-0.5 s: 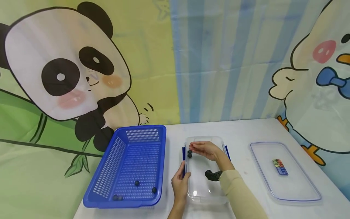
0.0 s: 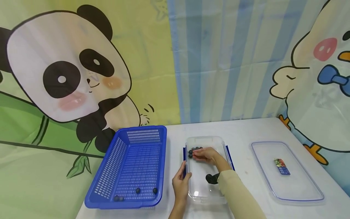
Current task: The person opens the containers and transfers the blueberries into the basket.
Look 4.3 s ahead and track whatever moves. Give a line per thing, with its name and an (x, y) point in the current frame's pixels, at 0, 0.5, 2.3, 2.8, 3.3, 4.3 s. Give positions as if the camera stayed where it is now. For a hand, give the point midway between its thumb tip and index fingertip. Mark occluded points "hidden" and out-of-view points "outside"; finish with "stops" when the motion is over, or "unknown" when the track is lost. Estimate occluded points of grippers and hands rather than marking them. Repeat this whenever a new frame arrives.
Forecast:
blueberry: (190, 156) (190, 156) (135, 172) (130, 177) (145, 159) (145, 159)
right hand: (193, 153) (193, 155) (136, 169) (133, 173) (148, 158) (201, 141)

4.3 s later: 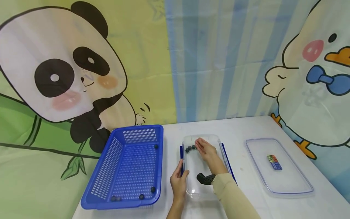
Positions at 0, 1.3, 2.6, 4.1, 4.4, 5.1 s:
blueberry: (197, 147) (197, 147) (196, 139) (134, 181) stops
right hand: (198, 139) (198, 149) (197, 140) (144, 169) (150, 163) (191, 146)

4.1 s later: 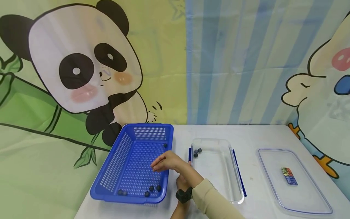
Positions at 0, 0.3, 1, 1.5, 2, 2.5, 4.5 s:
blueberry: (195, 155) (195, 155) (195, 155) (195, 155) (195, 155) (196, 156) (160, 180)
right hand: (151, 167) (157, 163) (199, 148) (200, 155) (197, 155) (197, 156) (163, 151)

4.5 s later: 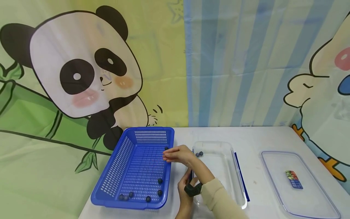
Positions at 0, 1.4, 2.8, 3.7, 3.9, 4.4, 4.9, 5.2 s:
blueberry: (201, 153) (201, 153) (197, 157) (194, 144) (183, 145) (159, 161) (153, 196) (153, 196)
right hand: (164, 154) (203, 154) (197, 156) (194, 145) (184, 144) (160, 160) (159, 163) (181, 152)

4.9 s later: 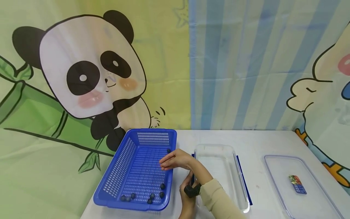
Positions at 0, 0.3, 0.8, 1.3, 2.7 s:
blueberry: (204, 168) (204, 168) (204, 168) (204, 168) (204, 154)
right hand: (161, 164) (183, 153) (204, 162) (202, 168) (200, 155)

